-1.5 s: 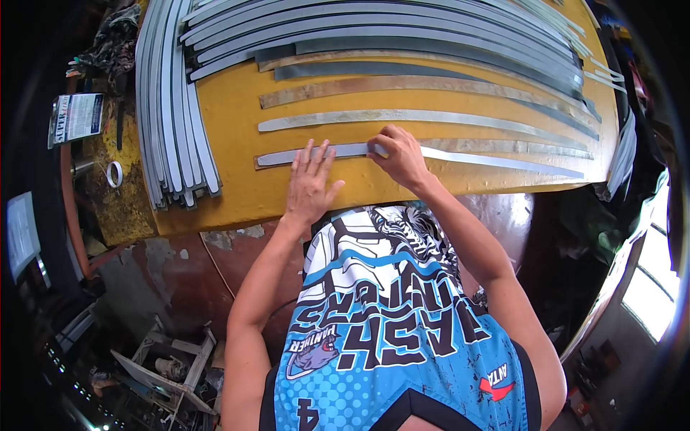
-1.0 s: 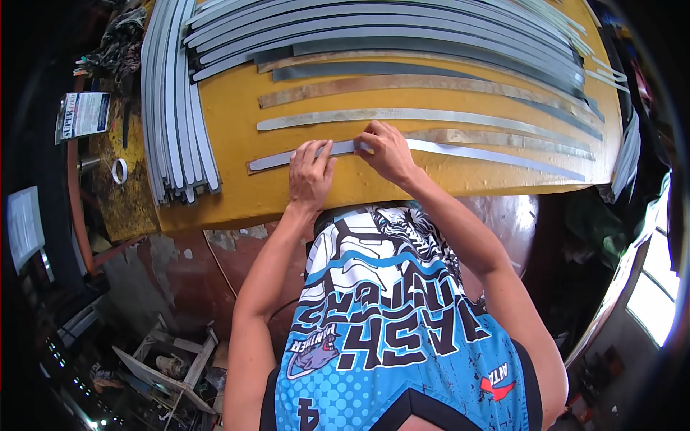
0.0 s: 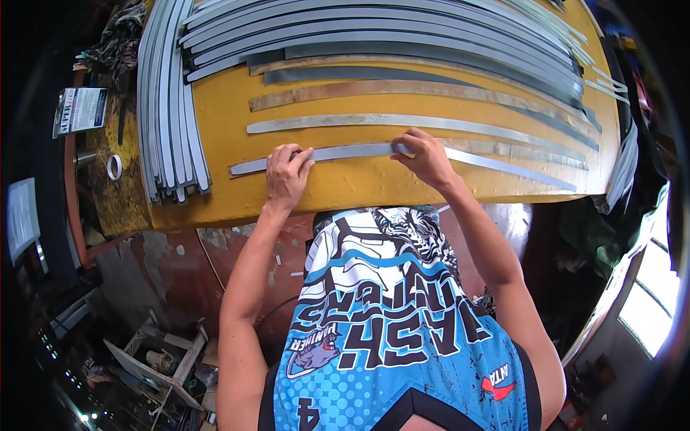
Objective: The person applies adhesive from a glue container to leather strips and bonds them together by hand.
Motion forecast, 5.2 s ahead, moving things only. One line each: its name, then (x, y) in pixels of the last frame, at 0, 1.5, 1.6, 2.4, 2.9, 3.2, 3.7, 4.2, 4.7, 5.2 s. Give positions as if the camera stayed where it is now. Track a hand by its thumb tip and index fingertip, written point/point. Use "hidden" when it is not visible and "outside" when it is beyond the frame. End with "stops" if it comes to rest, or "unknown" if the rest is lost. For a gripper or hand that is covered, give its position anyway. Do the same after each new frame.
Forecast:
light gray lining strip: (414, 150) (417, 147) (417, 147) (424, 147) (431, 147) (444, 149) (458, 148) stops
tan glue-coated leather strip: (470, 145) (486, 146) (486, 146) (491, 148) (496, 148) (502, 149) (531, 152) (534, 152) stops
left hand: (311, 163)/(309, 151) (345, 157)/(344, 144) (349, 158)/(349, 145) (350, 157)/(349, 147) (360, 163)/(355, 146) (415, 169)/(406, 140) (408, 153)/(405, 143) (410, 155)/(411, 144) (411, 155)/(410, 143) (413, 155)/(416, 142)
right hand: (393, 158)/(396, 147) (415, 154)/(414, 144) (415, 153)/(414, 144) (415, 153)/(414, 145) (414, 152)/(414, 145) (417, 153)/(416, 142) (476, 157)/(478, 149) stops

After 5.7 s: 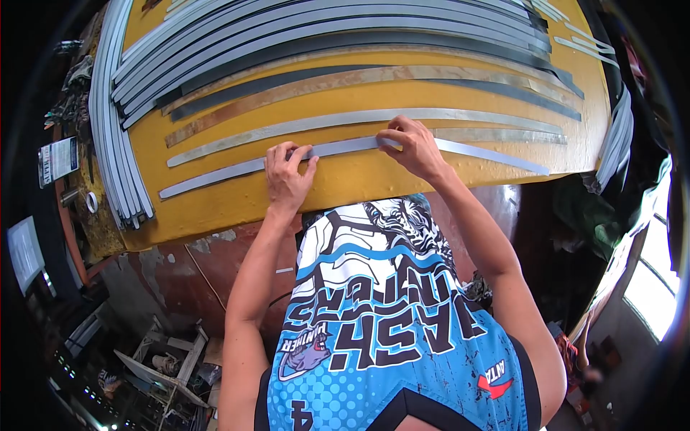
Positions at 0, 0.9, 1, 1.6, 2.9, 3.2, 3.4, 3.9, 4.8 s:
light gray lining strip: (351, 144) (355, 145) (357, 145) (363, 143) (374, 141) (380, 141) (383, 141) stops
tan glue-coated leather strip: (466, 134) (468, 133) (470, 133) (476, 134) (503, 134) (508, 134) stops
left hand: (313, 160)/(308, 148) (326, 158)/(324, 145) (326, 157)/(325, 144) (351, 151)/(348, 139) (357, 150)/(357, 140) (366, 152)/(366, 138) (369, 151)/(365, 139) (369, 151)/(365, 140) (385, 147)/(383, 135)
right hand: (383, 147)/(380, 137) (383, 147)/(380, 138) (383, 147)/(380, 139) (382, 147)/(380, 139) (436, 147)/(438, 136) stops

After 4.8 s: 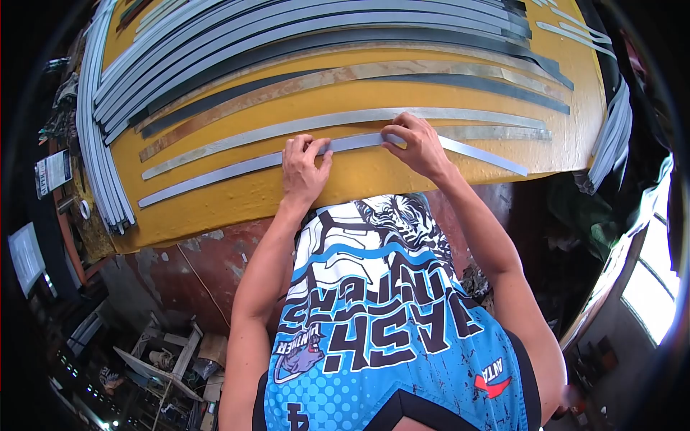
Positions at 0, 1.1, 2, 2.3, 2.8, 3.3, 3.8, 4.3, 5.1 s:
light gray lining strip: (330, 145) (332, 146) (342, 147) (344, 146) (352, 146) (354, 146) (358, 146) (368, 144) (352, 146)
tan glue-coated leather strip: (469, 131) (472, 132) (478, 135) (481, 135) (493, 134) (495, 133) (498, 134) (503, 134) (522, 136)
left hand: (327, 154)/(325, 141) (352, 148)/(348, 137) (360, 151)/(356, 141) (358, 151)/(356, 139) (364, 153)/(360, 141) (376, 151)/(375, 139) (377, 150)/(373, 139) (379, 151)/(378, 140) (403, 146)/(407, 136)
right hand: (386, 145)/(386, 134) (386, 144)/(387, 134) (384, 148)/(386, 137) (404, 149)/(405, 137) (421, 147)/(422, 136) (420, 146)/(421, 135) (421, 145)/(420, 135) (420, 144)/(421, 136) (455, 149)/(454, 135)

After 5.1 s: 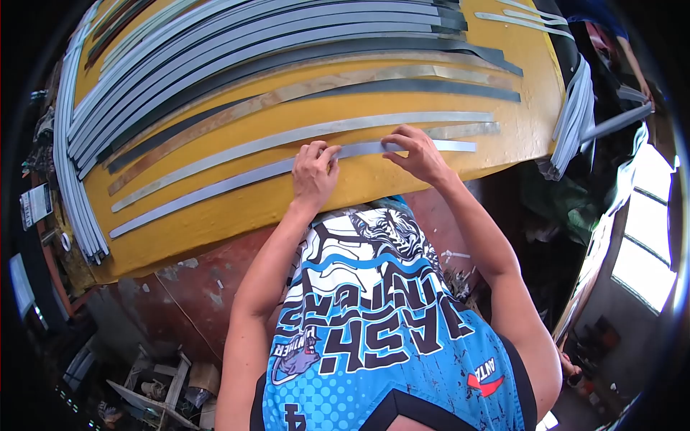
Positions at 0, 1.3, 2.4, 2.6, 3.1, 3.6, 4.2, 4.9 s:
light gray lining strip: (284, 167) (310, 159) (311, 159) (312, 158) (318, 157) (328, 155) (333, 154) (336, 152)
tan glue-coated leather strip: (457, 130) (475, 128) (477, 128) (479, 127) (487, 128) (495, 128) stops
left hand: (333, 160)/(336, 150) (346, 159)/(338, 148) (352, 155)/(352, 145) (359, 153)/(359, 144) (390, 146)/(389, 137) (394, 146)/(395, 136) (399, 146)/(397, 136) (403, 145)/(401, 135)
right hand: (387, 156)/(384, 142) (404, 147)/(403, 137) (404, 145)/(402, 136) (403, 146)/(403, 137) (409, 146)/(406, 135) (437, 140)/(436, 131) stops

